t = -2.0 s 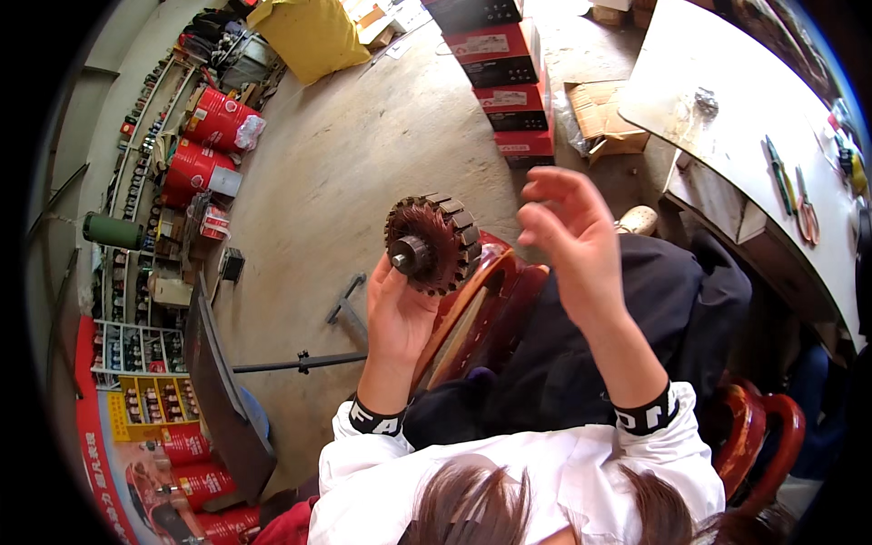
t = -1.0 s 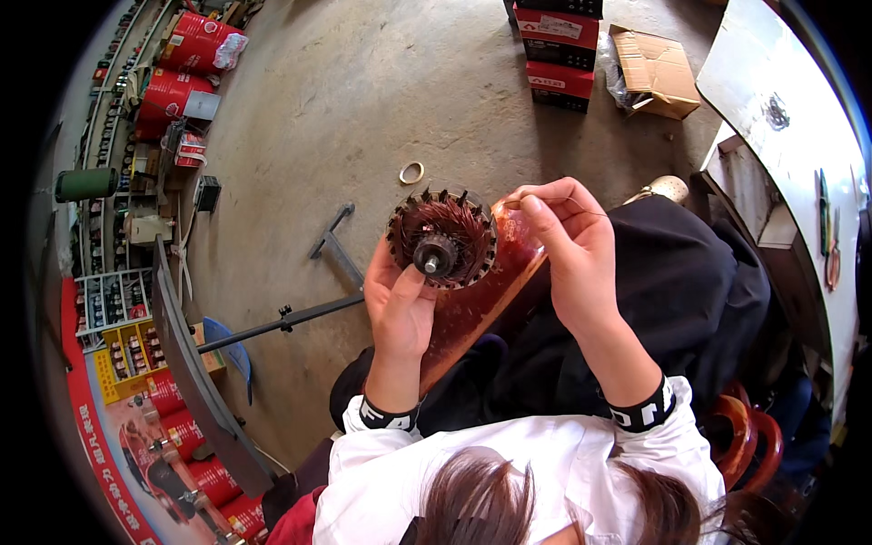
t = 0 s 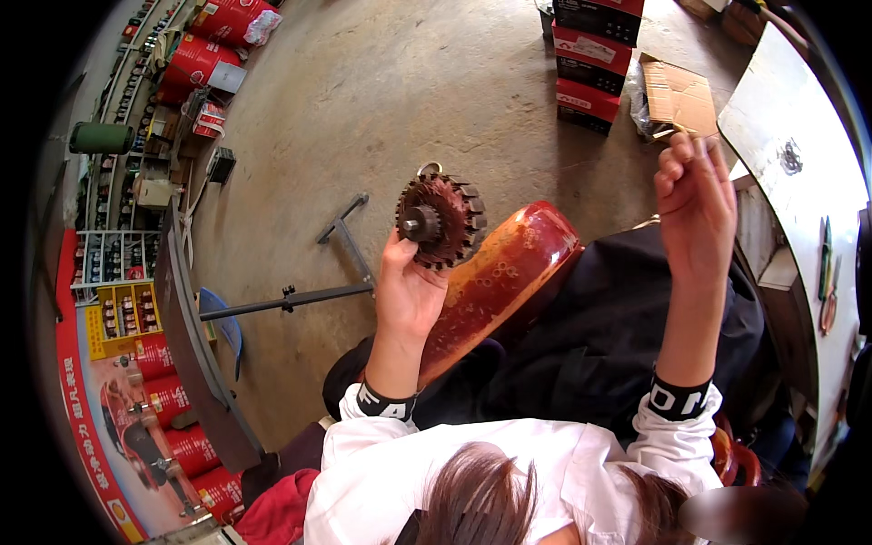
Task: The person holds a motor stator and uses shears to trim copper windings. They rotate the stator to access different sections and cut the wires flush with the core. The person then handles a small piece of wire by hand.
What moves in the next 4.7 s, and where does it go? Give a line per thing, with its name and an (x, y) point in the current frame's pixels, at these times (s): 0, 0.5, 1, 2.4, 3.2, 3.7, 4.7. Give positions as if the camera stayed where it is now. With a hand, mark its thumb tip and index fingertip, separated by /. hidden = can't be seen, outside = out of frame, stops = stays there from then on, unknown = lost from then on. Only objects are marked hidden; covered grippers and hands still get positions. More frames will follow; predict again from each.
round copper-wound motor stator: (440, 219) (415, 210) (413, 207) (411, 206) (394, 206) (402, 206) (393, 206)
thin copper wire strand: (627, 193) (642, 181) (490, 230) (488, 159) (442, 219) (487, 174) hidden
left hand: (407, 239)/(418, 203) (394, 232)/(405, 201) (396, 232)/(399, 202) (393, 230)/(397, 199) (388, 229)/(372, 206) (391, 229)/(381, 202) (392, 230)/(367, 212)
right hand: (704, 147)/(697, 144) (725, 171)/(714, 155) (501, 240)/(496, 224) (553, 150)/(556, 137) (471, 241)/(454, 220) (526, 179)/(515, 164) (486, 212)/(459, 169)

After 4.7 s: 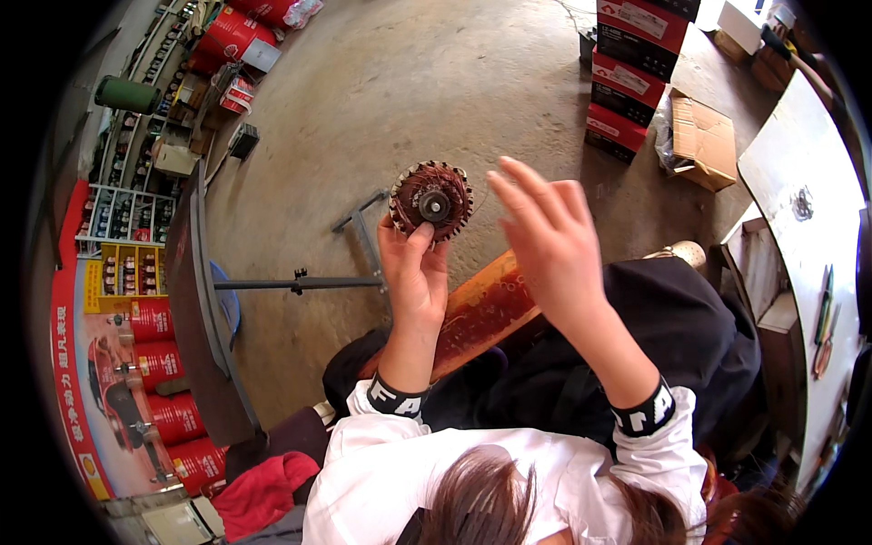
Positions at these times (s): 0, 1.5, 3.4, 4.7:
thin copper wire strand: hidden hidden (484, 204) (552, 187)
right hand: (523, 220)/(505, 176) (492, 220)/(473, 186) (504, 229)/(499, 214) (596, 159)/(589, 154)

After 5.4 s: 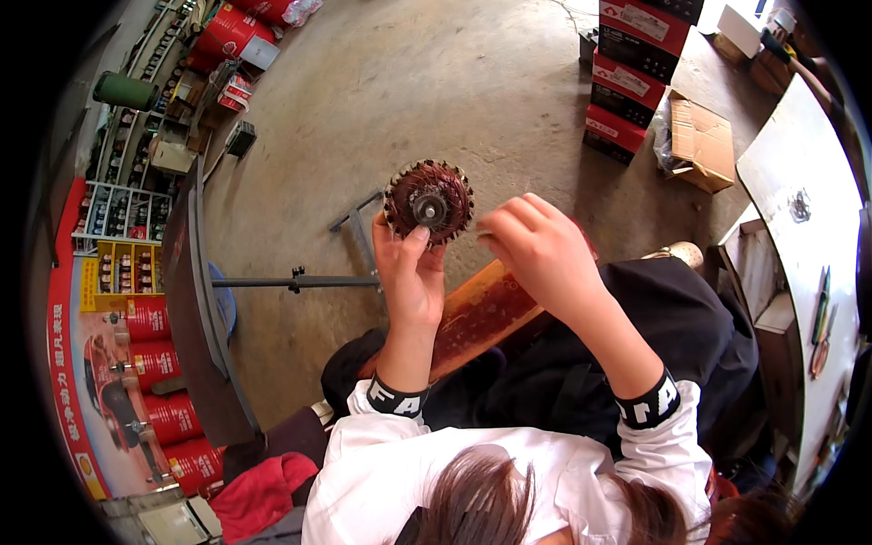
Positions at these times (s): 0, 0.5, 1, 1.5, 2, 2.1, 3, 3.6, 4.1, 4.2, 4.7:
round copper-wound motor stator: (429, 203) (436, 206) (425, 206) (430, 205) (449, 209) (451, 210) (429, 204) (426, 206) (474, 223) (478, 226) (667, 77)
thin copper wire strand: (480, 232) (576, 168) (534, 202) (497, 233) (571, 178) (579, 188) (483, 231) (508, 212) (578, 168) (605, 154) (802, 174)
left hand: (424, 229)/(399, 202) (418, 231)/(411, 199) (419, 229)/(397, 202) (417, 230)/(405, 197) (438, 235)/(411, 203) (441, 233)/(409, 204) (421, 231)/(399, 200) (408, 231)/(408, 194) (451, 241)/(436, 196) (457, 242)/(449, 188) (606, 68)/(623, 55)
right hand: (501, 246)/(489, 226) (615, 150)/(619, 149) (553, 197)/(547, 149) (507, 241)/(508, 236) (607, 165)/(604, 166) (619, 175)/(615, 174) (500, 247)/(498, 233) (526, 214)/(528, 219) (619, 158)/(622, 156) (645, 144)/(650, 142) (826, 203)/(820, 199)

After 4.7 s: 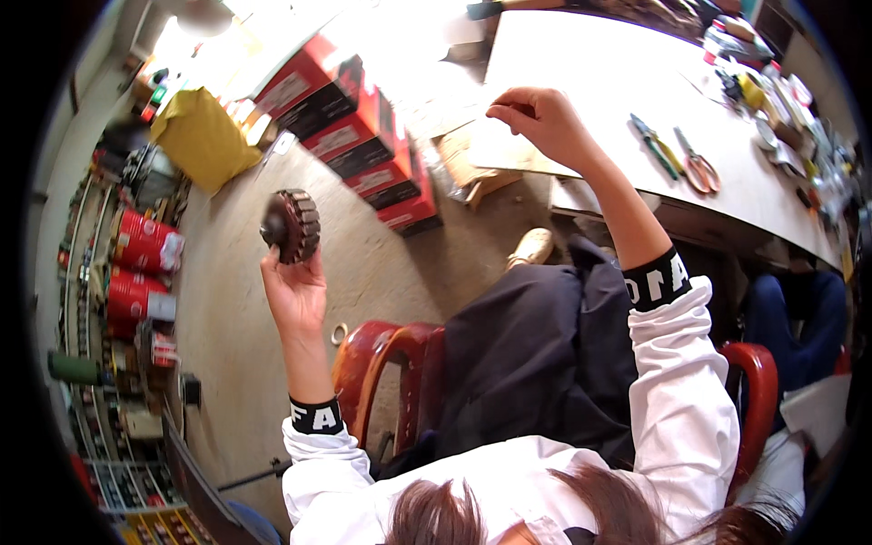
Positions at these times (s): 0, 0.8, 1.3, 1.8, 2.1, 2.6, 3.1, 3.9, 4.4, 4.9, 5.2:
round copper-wound motor stator: (292, 226) (597, 118) (599, 111) (604, 105) stops
thin copper wire strand: (456, 129) (700, 121) (695, 124) (687, 117) (677, 114) (673, 124) (551, 186) (541, 241) (582, 236) (587, 311) (584, 304)
left hand: (277, 247)/(286, 223) (584, 115)/(584, 115) (590, 107)/(588, 105) (593, 132)/(595, 141) (570, 243)/(575, 226) (559, 252)/(555, 255) (493, 191)/(499, 218) (522, 134)/(536, 142) (520, 153)/(540, 156) (583, 273)/(598, 276) (571, 248)/(587, 247)
right hand: (496, 114)/(497, 117) (710, 150)/(701, 146) (714, 152)/(704, 149) (704, 147)/(696, 140) (701, 142)/(693, 136) (703, 147)/(694, 142) (688, 155)/(685, 149) (551, 295)/(533, 291) (634, 322)/(614, 312) (602, 332)/(584, 325) (592, 336)/(571, 324)

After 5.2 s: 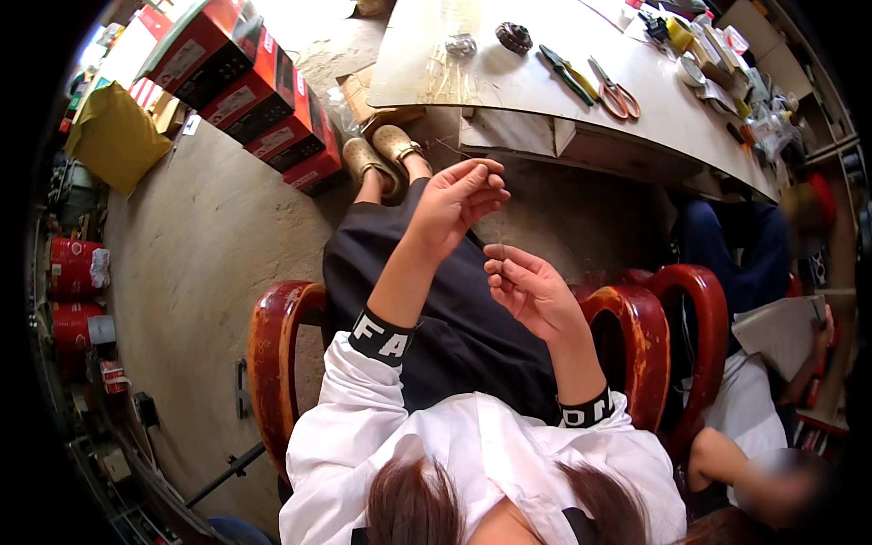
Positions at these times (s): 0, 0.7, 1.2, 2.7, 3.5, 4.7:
thin copper wire strand: (499, 226) (513, 184) (565, 118) (589, 181) (592, 176) (614, 174)
left hand: (478, 168)/(495, 166) (475, 147)/(472, 136) (554, 138)/(565, 131) (586, 193)/(584, 185) (583, 163)/(583, 159) (601, 187)/(600, 185)
right hand: (512, 259)/(487, 249) (519, 211)/(494, 203) (595, 120)/(572, 101) (604, 177)/(588, 166) (598, 179)/(575, 169) (638, 156)/(623, 142)

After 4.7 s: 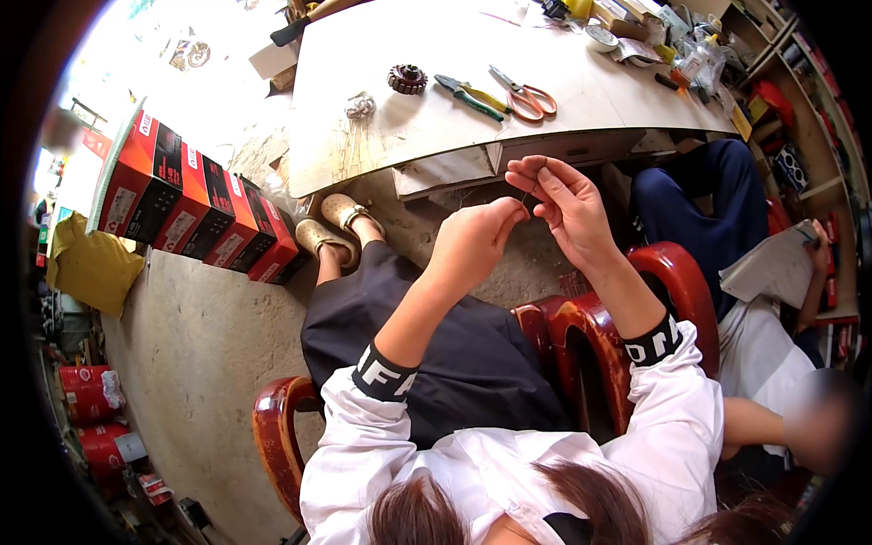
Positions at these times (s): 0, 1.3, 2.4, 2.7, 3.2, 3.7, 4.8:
thin copper wire strand: (526, 198) (508, 199) (491, 221) (513, 182) (541, 168) (549, 195) (533, 161)
left hand: (517, 216)/(517, 213) (491, 193)/(500, 198) (498, 196)/(488, 191) (488, 181)/(486, 165) (498, 204)/(507, 193) (525, 229)/(535, 224) (493, 204)/(505, 209)
right hand: (545, 169)/(525, 160) (530, 214)/(509, 208) (524, 246)/(515, 245) (546, 203)/(524, 208) (610, 162)/(592, 148) (570, 165)/(552, 152) (611, 156)/(591, 144)

